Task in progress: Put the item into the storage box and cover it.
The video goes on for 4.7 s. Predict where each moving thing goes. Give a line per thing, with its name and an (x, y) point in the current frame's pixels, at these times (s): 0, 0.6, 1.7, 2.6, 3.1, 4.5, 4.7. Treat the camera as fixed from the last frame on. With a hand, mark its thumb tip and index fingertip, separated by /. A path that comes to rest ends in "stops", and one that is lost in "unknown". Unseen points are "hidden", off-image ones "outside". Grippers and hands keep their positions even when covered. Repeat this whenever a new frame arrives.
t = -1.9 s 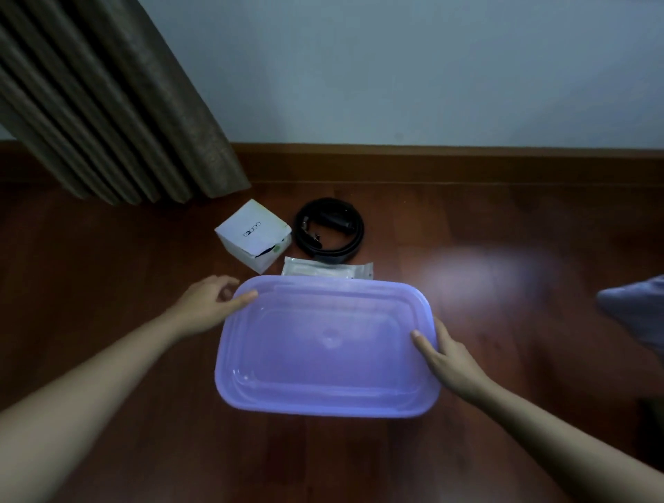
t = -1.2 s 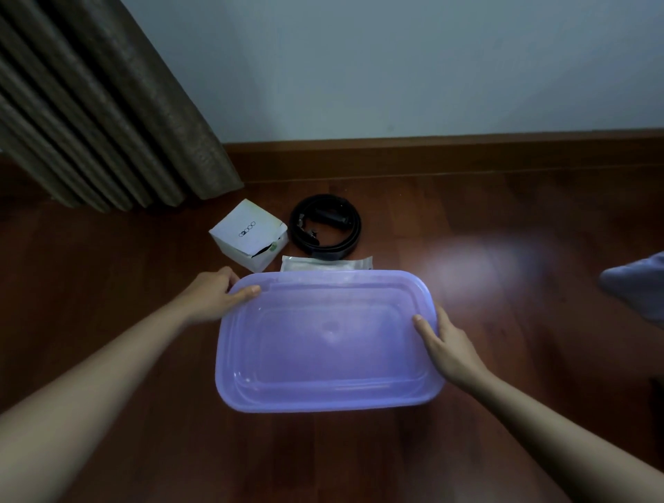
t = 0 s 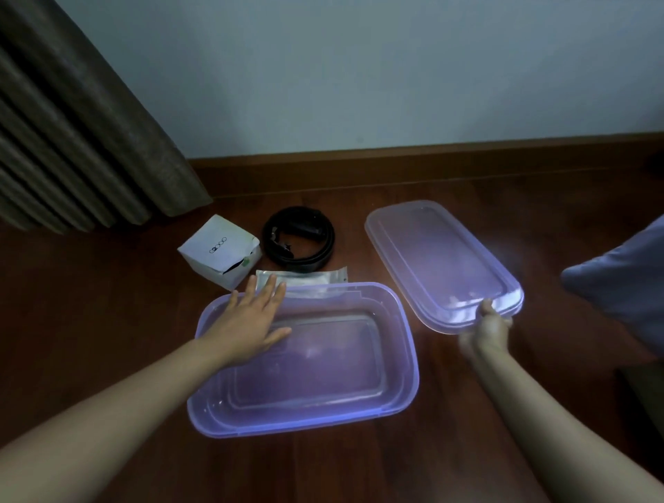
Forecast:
translucent purple lid: (444, 261) (429, 266) stops
white G2000 cardboard box: (220, 251) (220, 251) (263, 304) (261, 334) stops
coiled black belt: (298, 240) (298, 240) (298, 240) (298, 237) (297, 233) (348, 352) (348, 352)
left hand: (290, 325)/(282, 278) (288, 297)/(273, 262) (248, 353)/(255, 288) (280, 232)/(273, 225) (291, 243)/(284, 248) (318, 229)/(319, 221) (293, 243)/(306, 217)
right hand: (480, 298)/(493, 297) (455, 295)/(478, 305) (397, 325)/(384, 279) (398, 325)/(383, 277) (396, 325)/(381, 278) (396, 308)/(385, 280) (390, 307)/(387, 283)

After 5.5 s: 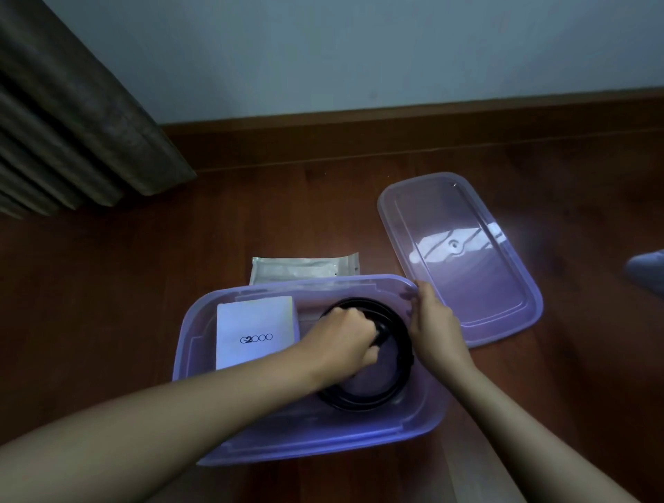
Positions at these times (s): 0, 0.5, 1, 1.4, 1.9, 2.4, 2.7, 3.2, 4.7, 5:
translucent purple lid: (458, 252) (458, 252) (458, 252) (458, 252) (458, 252) (458, 252) (458, 252) (470, 233) (315, 349) (315, 353)
small black rectangular device: (377, 336) (358, 352) (358, 352) (358, 352) (358, 352) (358, 352) (358, 352) (358, 352) hidden hidden
flat white plastic packet: (305, 270) (305, 270) (319, 212) (360, 311) (354, 324) stops
left hand: (373, 341)/(355, 333) (305, 245)/(308, 234) (296, 239)/(293, 234) (327, 310)/(343, 309) (343, 341)/(363, 326) (297, 375)/(278, 318) (296, 376)/(273, 322) (279, 327)/(275, 275) (194, 322)/(187, 309) (186, 301)/(193, 304)
right hand: (415, 305)/(407, 288) (417, 307)/(407, 291) (417, 306)/(407, 291) (420, 293)/(400, 279) (419, 295)/(408, 279) (400, 299)/(405, 276) (481, 297)/(516, 336) (519, 282)/(543, 289) (418, 307)/(433, 287) (409, 279)/(402, 274)

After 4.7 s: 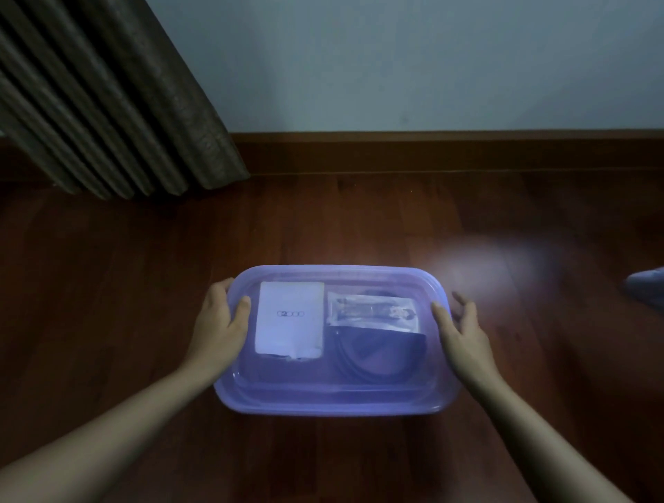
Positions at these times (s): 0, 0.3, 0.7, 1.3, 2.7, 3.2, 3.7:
translucent purple lid: (338, 332) (337, 337) (336, 335) (338, 332) outside (10, 211) (16, 187)
translucent purple storage box: (338, 344) (338, 344) (338, 344) (338, 343) outside outside outside
white G2000 cardboard box: (290, 319) (290, 319) (290, 319) (290, 320) outside outside outside
coiled black belt: (380, 341) (380, 341) (380, 341) (380, 338) outside (47, 205) (49, 190)
flat white plastic packet: (373, 313) (373, 313) (373, 313) (373, 312) outside (44, 191) (53, 178)
left hand: (243, 292)/(236, 282) (237, 275)/(240, 280) (239, 269)/(244, 265) (238, 316)/(240, 340) unknown
right hand: (434, 298)/(448, 285) (427, 276)/(421, 273) (424, 270)/(415, 280) (428, 325)/(429, 326) outside/(35, 221) (47, 213)/(91, 222) (41, 193)/(106, 225)

